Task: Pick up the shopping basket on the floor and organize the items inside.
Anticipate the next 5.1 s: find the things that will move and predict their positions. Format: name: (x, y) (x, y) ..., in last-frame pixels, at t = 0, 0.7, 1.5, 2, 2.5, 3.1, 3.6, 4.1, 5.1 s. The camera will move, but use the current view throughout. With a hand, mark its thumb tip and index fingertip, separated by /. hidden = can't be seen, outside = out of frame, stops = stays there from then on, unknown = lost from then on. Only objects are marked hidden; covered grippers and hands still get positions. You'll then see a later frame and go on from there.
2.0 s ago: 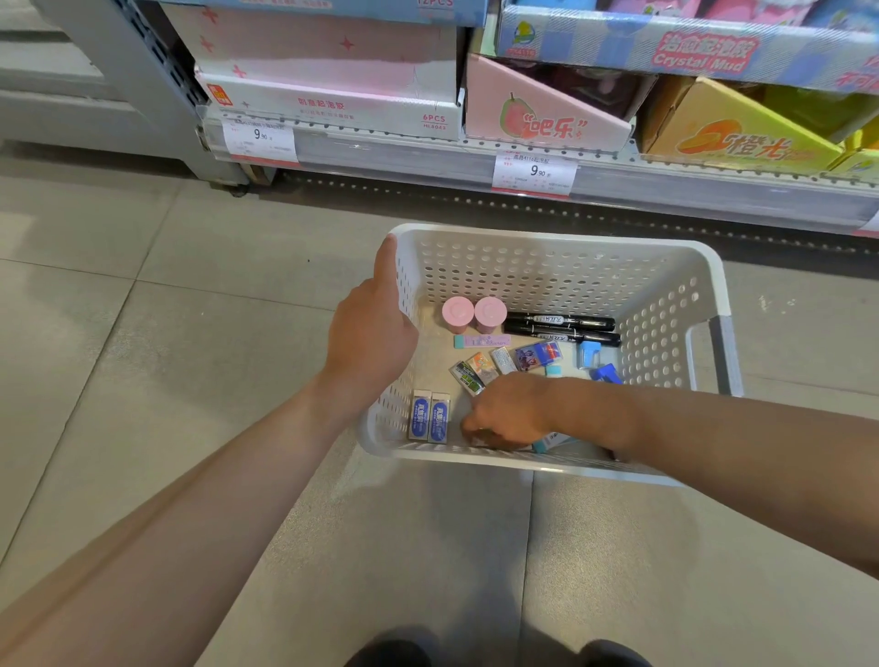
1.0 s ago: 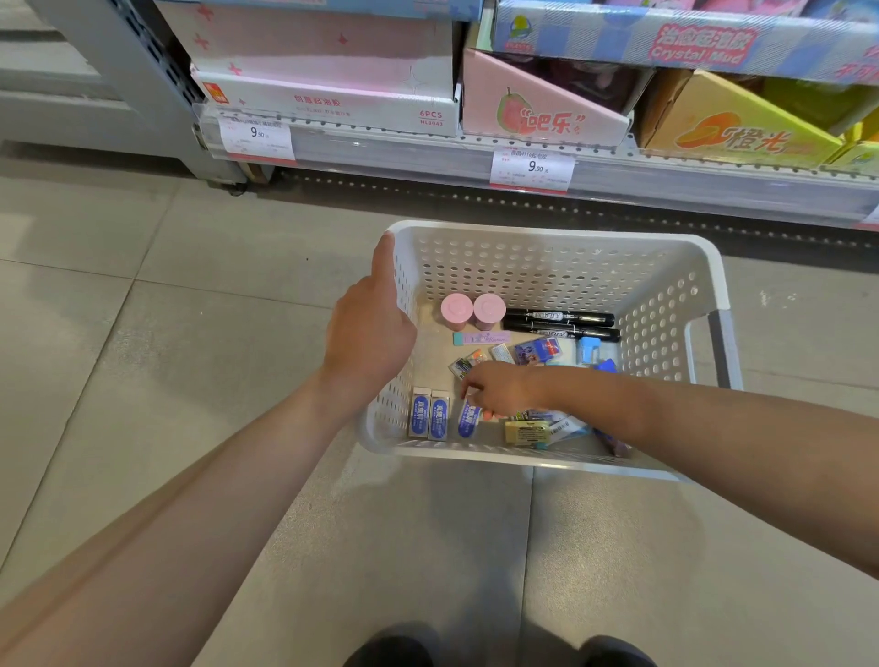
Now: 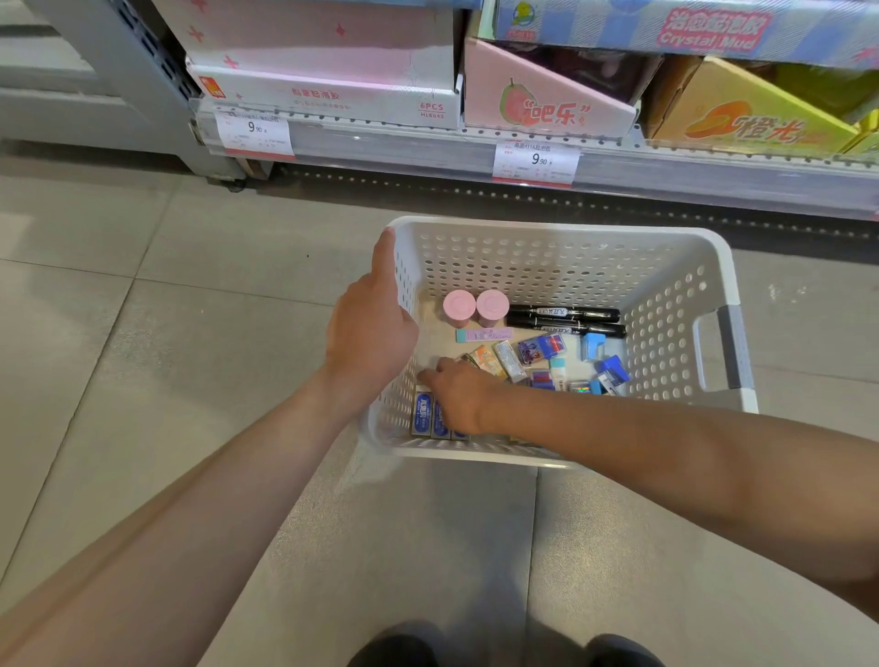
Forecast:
orange and white eraser: hidden hidden (490, 402) (499, 402) (494, 410) (482, 419) stops
green and black wrapped eraser: (527, 431) (527, 431) (527, 431) (527, 431) (527, 431) (527, 431) (529, 435) (544, 403) (568, 351)
right hand: (450, 405)/(423, 372) (458, 401)/(427, 382) (526, 421)/(504, 420) (488, 399)/(500, 405) (499, 406)/(481, 395) (486, 403)/(481, 395) (532, 418)/(497, 414) (571, 403)/(560, 392) (492, 374)/(472, 344)

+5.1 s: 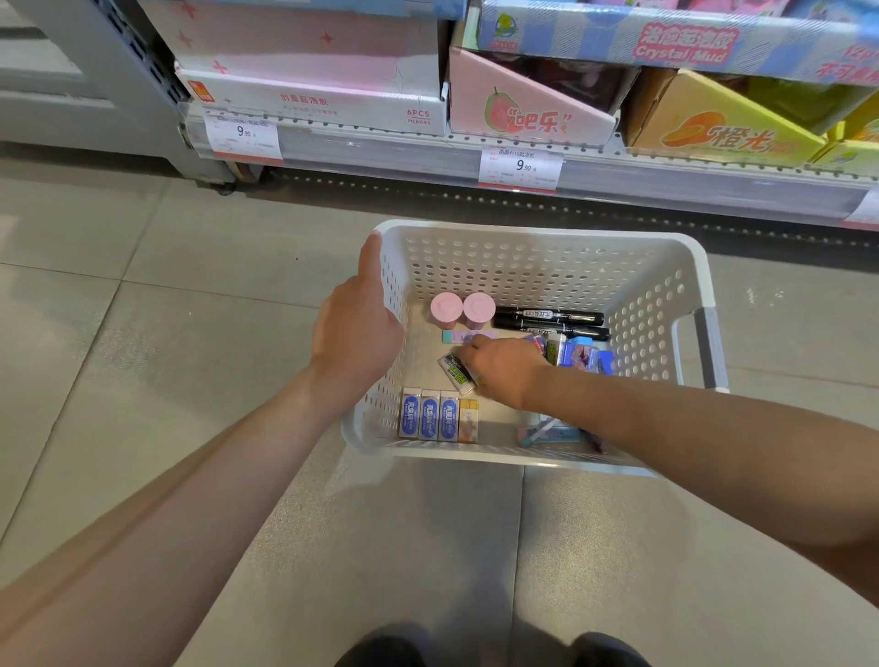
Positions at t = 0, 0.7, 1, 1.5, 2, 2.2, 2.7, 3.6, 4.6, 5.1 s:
orange and white eraser: hidden (508, 384) (507, 385) (491, 412) (489, 422) stops
orange and white eraser: hidden hidden hidden hidden hidden hidden hidden hidden (574, 419) (549, 399)
right hand: (479, 376)/(460, 346) (496, 387)/(485, 378) (499, 385)/(487, 377) (499, 397)/(482, 382) (497, 399)/(485, 389) (499, 402)/(475, 391) (574, 389)/(575, 401) (600, 382)/(578, 374) (573, 394)/(573, 407) (556, 375)/(552, 389)

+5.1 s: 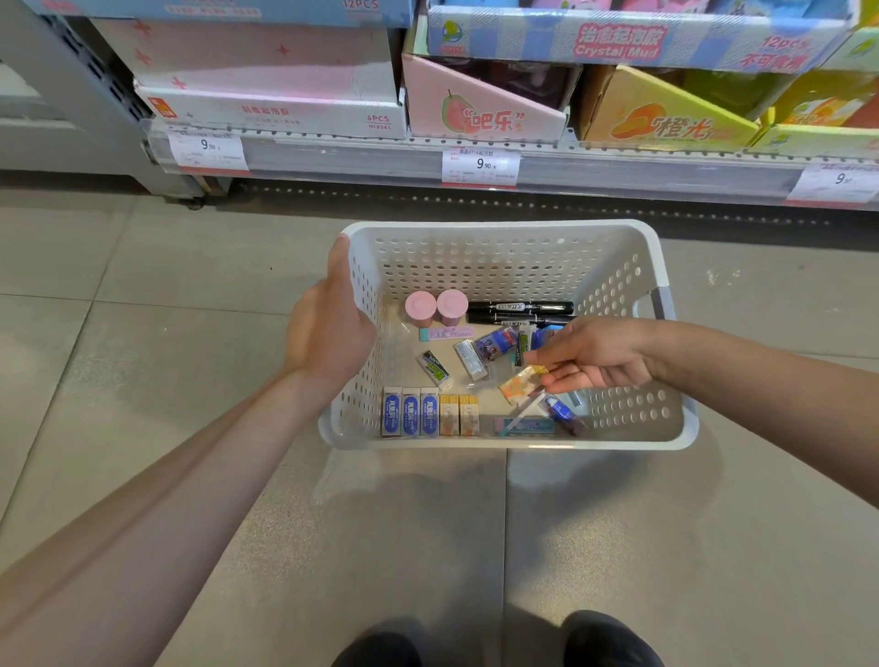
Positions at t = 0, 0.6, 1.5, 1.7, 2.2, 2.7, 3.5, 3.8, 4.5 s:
orange and white eraser: (522, 385) (505, 396) (492, 409) stops
long pastel purple eraser: (523, 411) (523, 411) hidden hidden hidden hidden (524, 421) (521, 410) (514, 381)
right hand: (527, 362)/(525, 376) (508, 375)/(497, 376) (488, 391)/(475, 381) (495, 391)/(482, 381) (499, 416)/(482, 390) (495, 414)/(486, 394) (540, 416)/(520, 408) (559, 391)/(537, 392) (511, 384)/(497, 372)

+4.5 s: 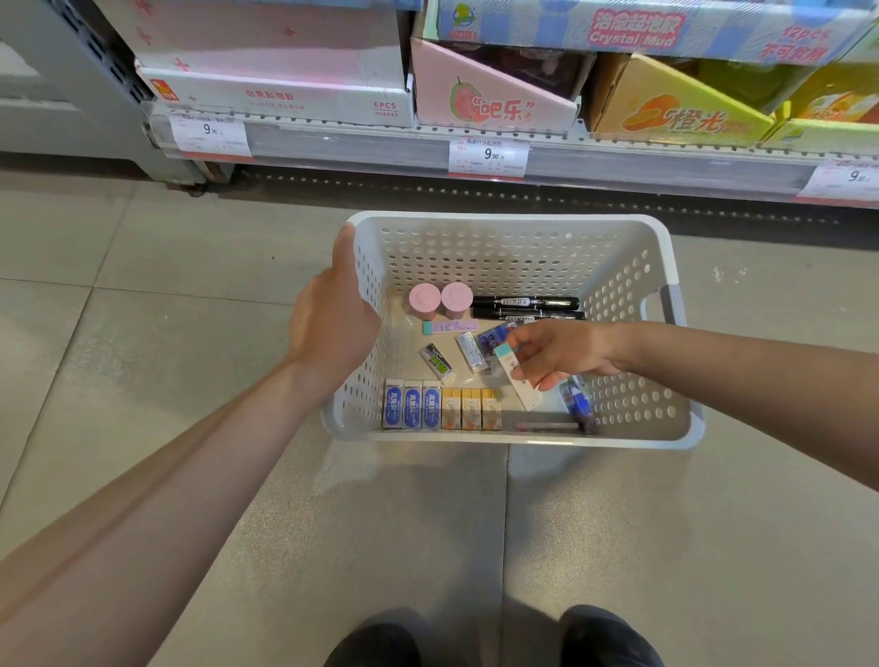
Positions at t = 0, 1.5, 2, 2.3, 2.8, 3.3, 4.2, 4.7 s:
long pastel blue eraser: (547, 426) (545, 426) (526, 407) (527, 377) (507, 375) (517, 397) (509, 402) (508, 403)
right hand: (514, 379)/(500, 366) (545, 413)/(542, 412) (535, 399)/(540, 400) (535, 378)/(544, 384) (512, 397)/(528, 399) (533, 388)/(487, 364) (509, 395)/(498, 355) (524, 360)/(526, 366)

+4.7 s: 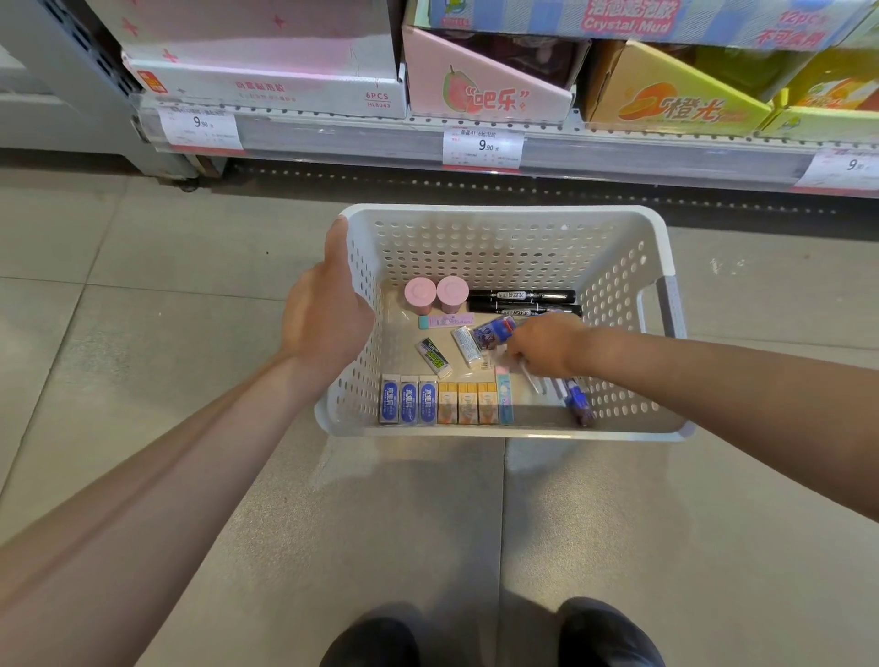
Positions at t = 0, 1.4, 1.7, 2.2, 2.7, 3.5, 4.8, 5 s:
long pastel purple eraser: (529, 377) (521, 394) (520, 398) (520, 403) (522, 406) (520, 398) stops
long pastel pink eraser: hidden hidden hidden hidden hidden (532, 370) (520, 360) (516, 361)
right hand: (521, 353)/(522, 360) (526, 358)/(515, 360) (534, 361)/(516, 360) (524, 369)/(508, 363) (517, 382)/(508, 368) (545, 330)/(539, 342) (511, 367)/(533, 360) (503, 363)/(539, 356)

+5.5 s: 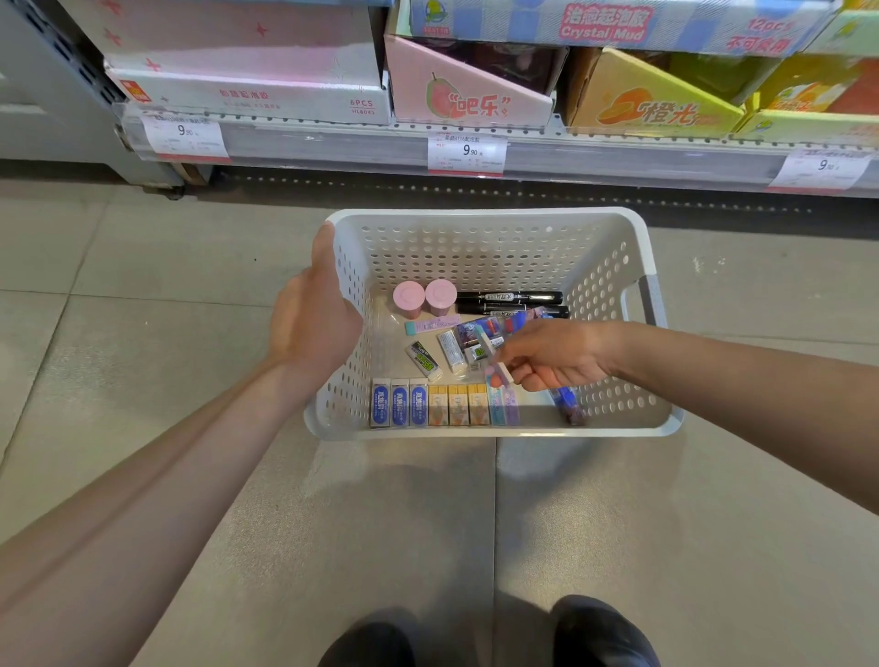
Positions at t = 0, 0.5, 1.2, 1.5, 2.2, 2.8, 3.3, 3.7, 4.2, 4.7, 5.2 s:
long pastel pink eraser: (496, 358) (520, 341) (524, 395) (527, 398) (531, 392) (531, 405) (534, 412) (533, 414) stops
right hand: (492, 362)/(487, 379) (502, 326)/(511, 350) (528, 376)/(520, 369) (542, 383)/(531, 374) (532, 363)/(529, 359) (532, 355)/(511, 347) (526, 374)/(493, 355) (531, 382)/(486, 350) (531, 388)/(489, 353) (525, 383)/(496, 368) (444, 331)/(433, 329)

